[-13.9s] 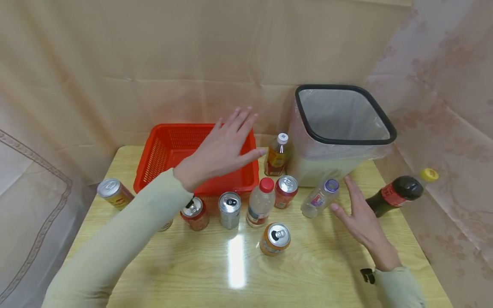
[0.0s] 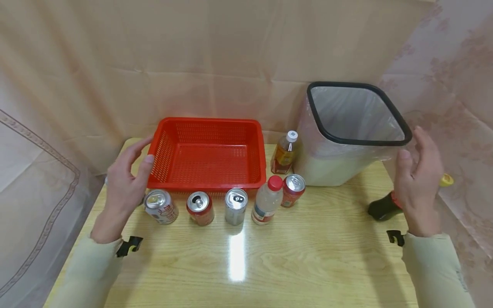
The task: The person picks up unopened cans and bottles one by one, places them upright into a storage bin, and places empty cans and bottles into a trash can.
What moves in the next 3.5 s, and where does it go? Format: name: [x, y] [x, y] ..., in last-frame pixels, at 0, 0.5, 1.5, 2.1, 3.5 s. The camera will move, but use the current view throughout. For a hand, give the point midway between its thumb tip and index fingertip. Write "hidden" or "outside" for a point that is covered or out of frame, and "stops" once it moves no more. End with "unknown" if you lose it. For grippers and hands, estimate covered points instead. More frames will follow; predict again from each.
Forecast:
opened red soda can: [200, 210] [200, 210] [200, 209] [200, 208] [196, 171]

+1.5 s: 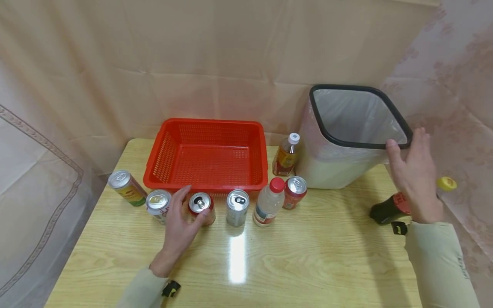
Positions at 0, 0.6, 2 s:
opened red soda can: [202, 210] [202, 208] [198, 172]
left hand: [201, 198] [204, 205] [204, 167]

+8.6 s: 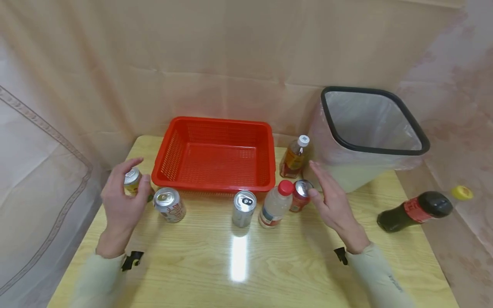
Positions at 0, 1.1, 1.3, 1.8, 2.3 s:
slim yellow and green can: [134, 182] [134, 184] [135, 184] [126, 168] [179, 137]

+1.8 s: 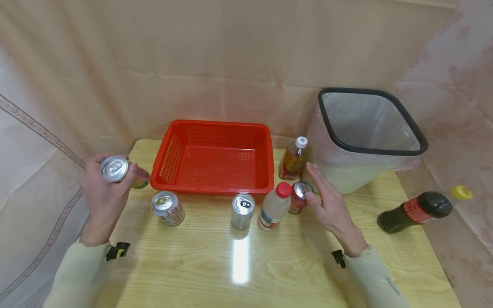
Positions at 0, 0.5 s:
slim yellow and green can: [124, 172] [176, 141]
left hand: [127, 160] [177, 129]

